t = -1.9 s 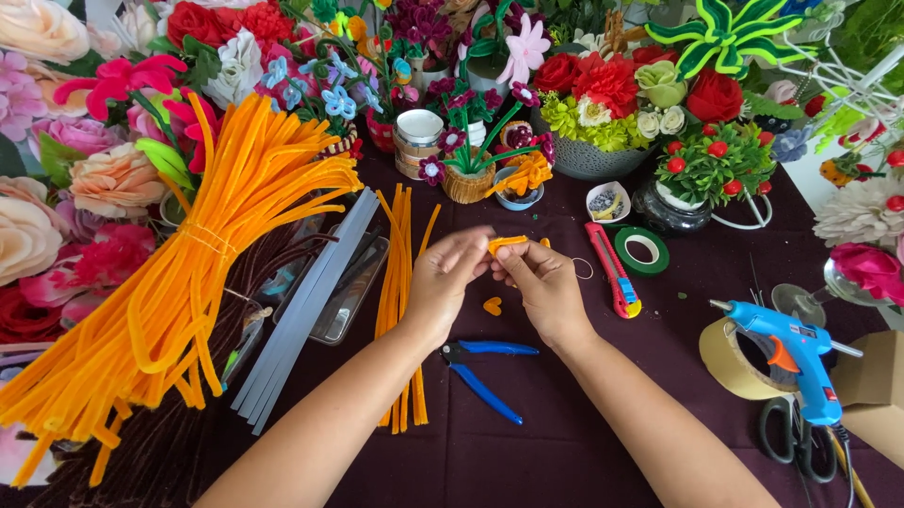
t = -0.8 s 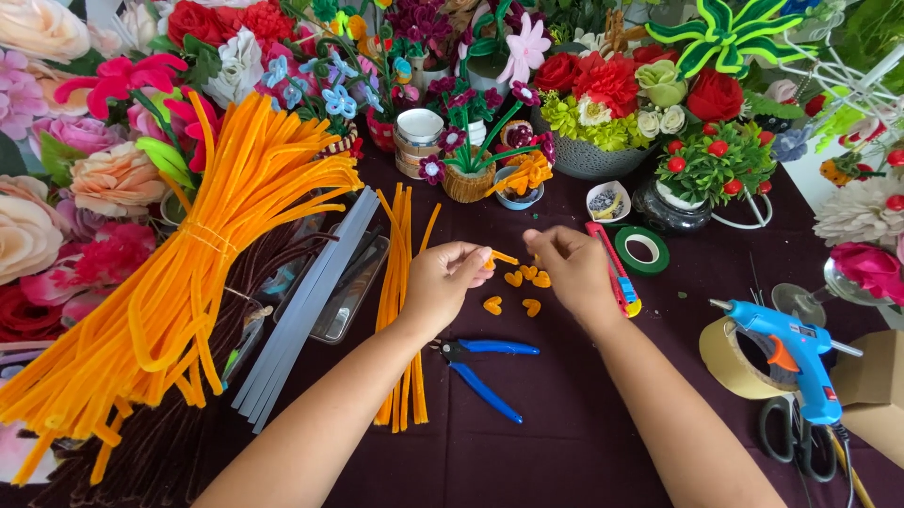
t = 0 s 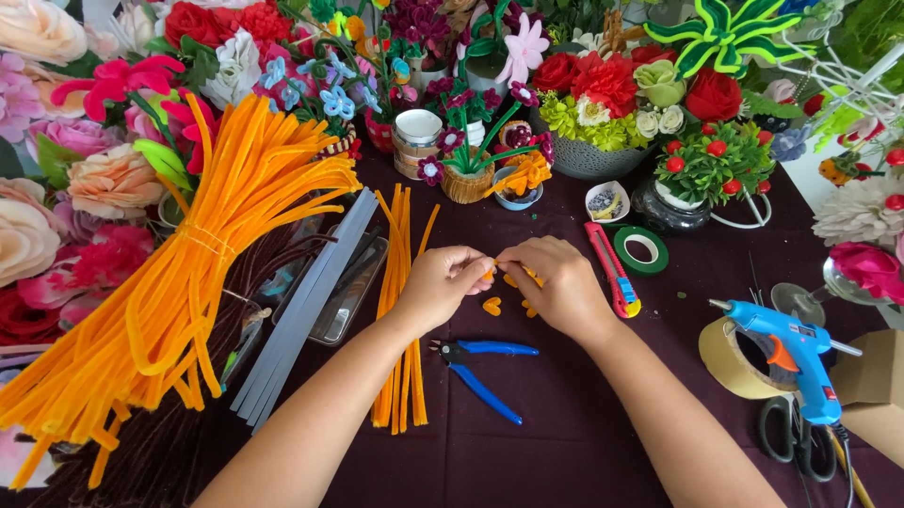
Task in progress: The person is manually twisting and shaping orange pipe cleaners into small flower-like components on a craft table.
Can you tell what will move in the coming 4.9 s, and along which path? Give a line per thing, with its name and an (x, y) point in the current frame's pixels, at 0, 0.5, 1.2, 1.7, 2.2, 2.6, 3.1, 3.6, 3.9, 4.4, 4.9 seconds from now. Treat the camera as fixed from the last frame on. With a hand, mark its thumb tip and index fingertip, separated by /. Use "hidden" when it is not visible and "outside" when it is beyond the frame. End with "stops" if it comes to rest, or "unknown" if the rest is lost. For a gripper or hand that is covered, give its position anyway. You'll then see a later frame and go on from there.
short orange pipe cleaner petal: (492, 270) (477, 291) (481, 297) (492, 273) (493, 269) (492, 265) (495, 262) (496, 258) (494, 255) (491, 245) (500, 249)
left hand: (490, 262)/(496, 265) (478, 279)/(485, 289) (489, 281)/(490, 293) (487, 268)/(494, 276) (484, 272)/(497, 269) (484, 263)/(496, 259) (488, 257)/(500, 253) (494, 257)/(501, 254) (492, 253)/(498, 248) (483, 243)/(487, 239) (497, 251)/(497, 245)
right hand: (504, 264)/(496, 259) (505, 298)/(482, 301) (493, 306)/(483, 300) (499, 278)/(500, 271) (505, 270)/(504, 271) (505, 264)/(499, 259) (503, 254)/(500, 260) (506, 253)/(502, 260) (502, 251)/(499, 256) (490, 259)/(494, 253) (504, 256)/(503, 257)

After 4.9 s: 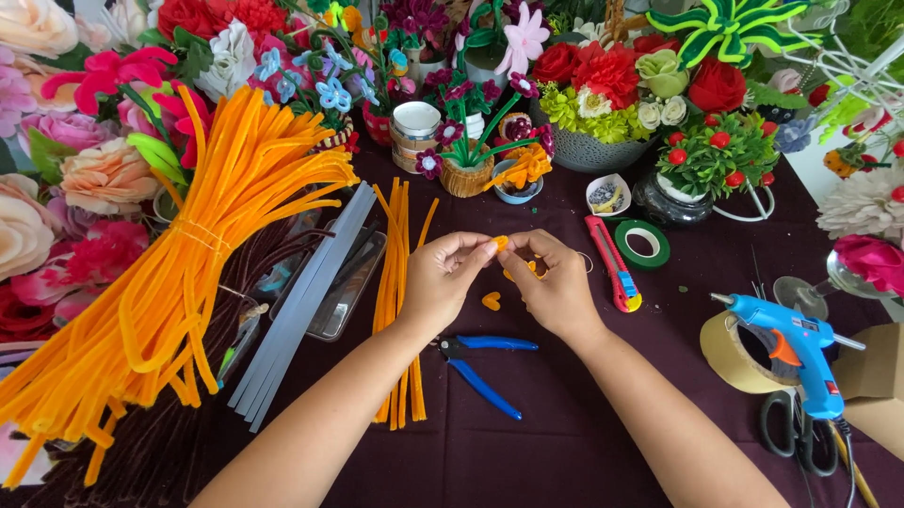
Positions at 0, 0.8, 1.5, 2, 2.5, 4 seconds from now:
short orange pipe cleaner petal: (500, 244) (501, 249) (501, 258) (507, 257) (494, 254) (481, 271)
left hand: (496, 246)/(496, 240) (496, 249)/(498, 249) (499, 254)/(503, 261) (504, 256)/(505, 260) (491, 258)/(491, 258) (468, 266)/(488, 259)
right hand: (504, 251)/(503, 252) (512, 253)/(505, 254) (505, 243)/(499, 250) (506, 245)/(503, 250) (525, 277)/(528, 269) (501, 276)/(493, 263)

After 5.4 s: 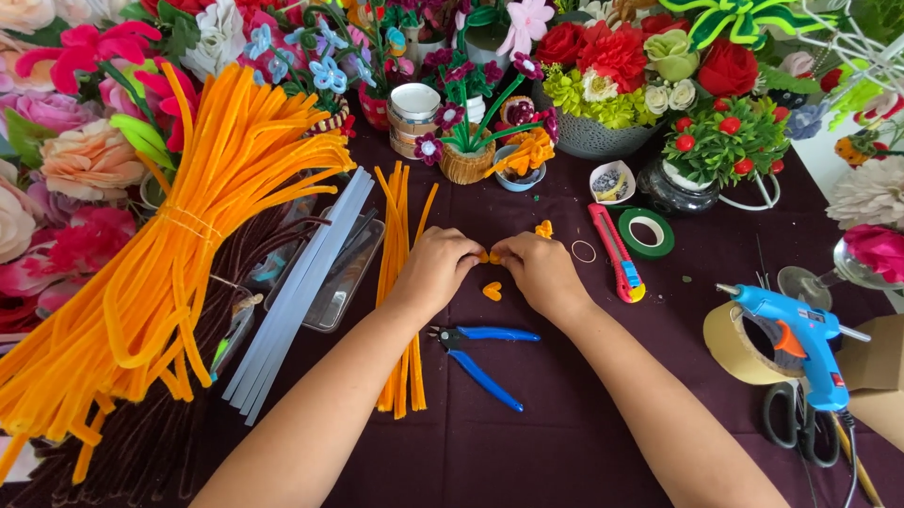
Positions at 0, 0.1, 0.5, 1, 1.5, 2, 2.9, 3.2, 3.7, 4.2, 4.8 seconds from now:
orange heart-shaped petal: hidden hidden hidden (529, 255) (525, 254) (503, 269) stops
orange heart-shaped petal: hidden hidden hidden (543, 265) hidden hidden (543, 266) (544, 266) (503, 258) (474, 272) (471, 269)
left hand: (486, 253)/(483, 247) (487, 252)/(484, 246) (493, 250)/(485, 244) (478, 258)/(481, 245) (474, 250)/(478, 243) (474, 252)/(476, 245) (468, 249)/(473, 240) (463, 239)/(468, 226) (496, 259)/(504, 247) (471, 270)/(477, 258) (469, 276)/(470, 258)
right hand: (504, 259)/(496, 251) (503, 259)/(495, 251) (503, 258)/(492, 249) (544, 252)/(538, 237) (529, 262)/(529, 253) (509, 280)/(509, 268) (548, 266)/(543, 251) (547, 269)/(547, 261) (502, 267)/(510, 241) (519, 253)/(521, 243) (496, 309)/(497, 302)

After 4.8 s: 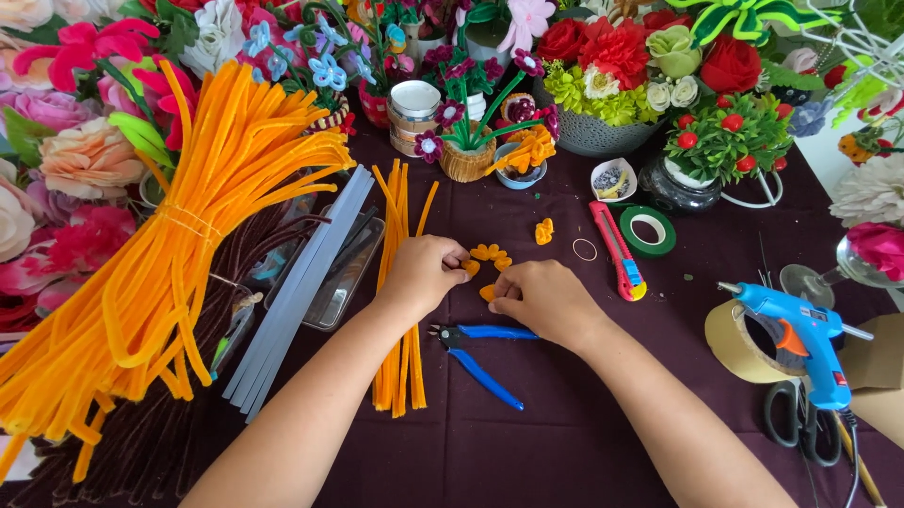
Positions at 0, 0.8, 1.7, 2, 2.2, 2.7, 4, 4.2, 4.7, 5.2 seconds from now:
orange heart-shaped petal: (489, 292) (484, 286) (487, 273) stops
left hand: (468, 274)/(470, 255) (472, 271)/(472, 254) (471, 269)/(468, 242) (472, 270)/(470, 245) (473, 270)/(471, 244) (475, 270)/(470, 245) (469, 271)/(468, 254) (469, 271)/(468, 256) (464, 268)/(468, 254) (452, 252)/(458, 244)
right hand: (496, 306)/(497, 299) (498, 289)/(504, 289) (507, 278)/(515, 264) (496, 279)/(512, 266) (495, 281)/(511, 267) (498, 279)/(512, 263) (576, 243)/(570, 233) (556, 258)/(551, 247) (538, 259)/(531, 250) (535, 297)/(536, 277)

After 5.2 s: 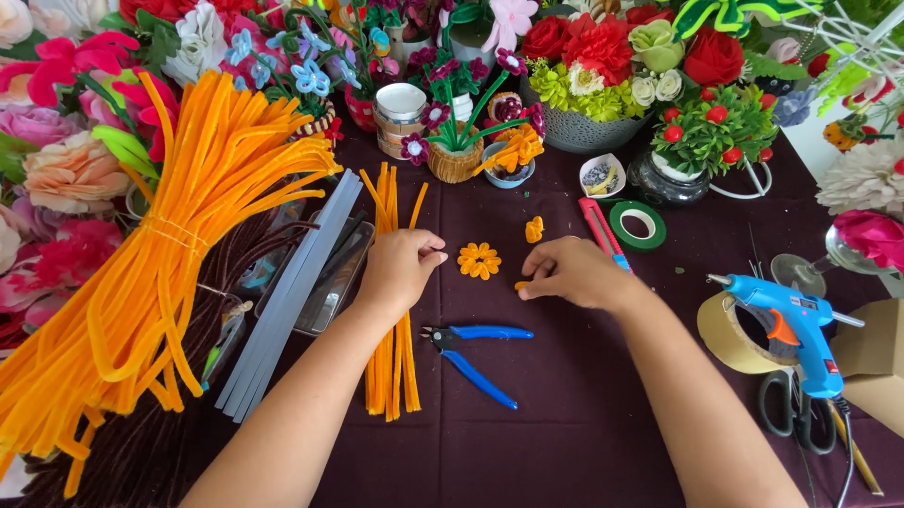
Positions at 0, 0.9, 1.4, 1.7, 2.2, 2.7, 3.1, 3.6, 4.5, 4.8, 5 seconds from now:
long orange pipe cleaner: (398, 299) (398, 299) (398, 299) (398, 299) (396, 301) (432, 309) (410, 312) (450, 328) (506, 327) stops
left hand: (443, 254)/(448, 245) (443, 252)/(447, 239) (409, 253)/(412, 242) (408, 278)/(408, 278) (394, 265)/(406, 266) (393, 263)/(395, 278) (329, 152)/(451, 193) (466, 212)/(485, 216) (497, 242)/(499, 216) (493, 238)/(498, 211) (492, 236)/(495, 214)
right hand: (526, 296)/(527, 276) (560, 229)/(537, 235) (430, 331)/(420, 345) (400, 387)/(416, 400) (400, 386)/(390, 385) (514, 380)/(484, 382) (445, 474)/(412, 457) (482, 253)/(489, 252) (490, 243)/(488, 239) (486, 244)/(490, 239) (484, 247)/(487, 240)

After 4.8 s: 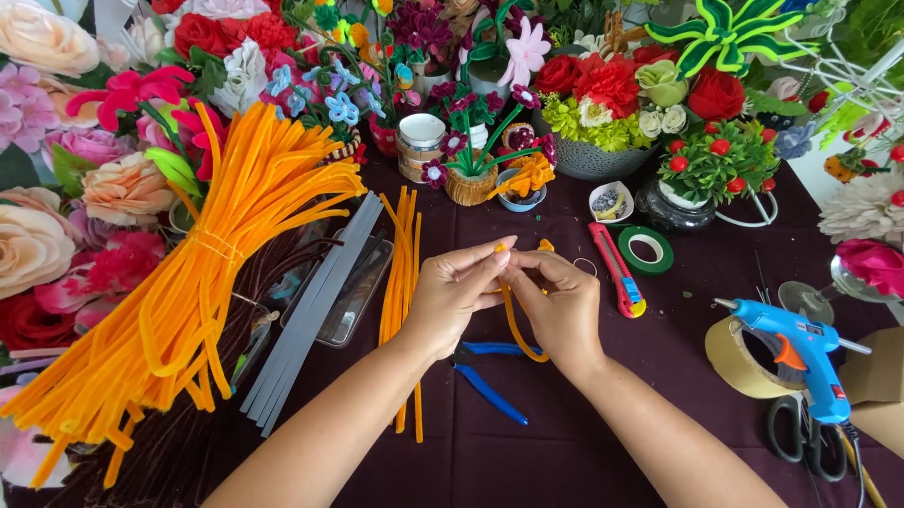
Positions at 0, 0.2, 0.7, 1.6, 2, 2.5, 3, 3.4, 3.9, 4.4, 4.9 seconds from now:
long orange pipe cleaner: (521, 339) (521, 339) (479, 260) (449, 245) (444, 245) (447, 242) (435, 227) (412, 205) (425, 201) (445, 213) (455, 220)
blue-handled wire cutters: (482, 365) (482, 365) (482, 365) (482, 365) (482, 365) (482, 365) (482, 365) (475, 372) (503, 298) (502, 303) (500, 307)
left hand: (508, 258)/(513, 233) (508, 256)/(510, 236) (450, 215)/(454, 201) (419, 199)/(422, 186) (409, 194)/(412, 182) (399, 192)/(403, 180) (480, 246)/(483, 238) (445, 219)/(458, 210) (449, 214)/(464, 210) (471, 231)/(480, 224) (479, 238)/(489, 234)
right hand: (502, 264)/(505, 259) (499, 266)/(503, 260) (492, 265)/(481, 275) (482, 279)/(474, 286) (481, 284)/(467, 300) (491, 273)/(476, 289) (486, 287)/(490, 260) (491, 406)/(492, 354) (502, 310)/(498, 275) stops

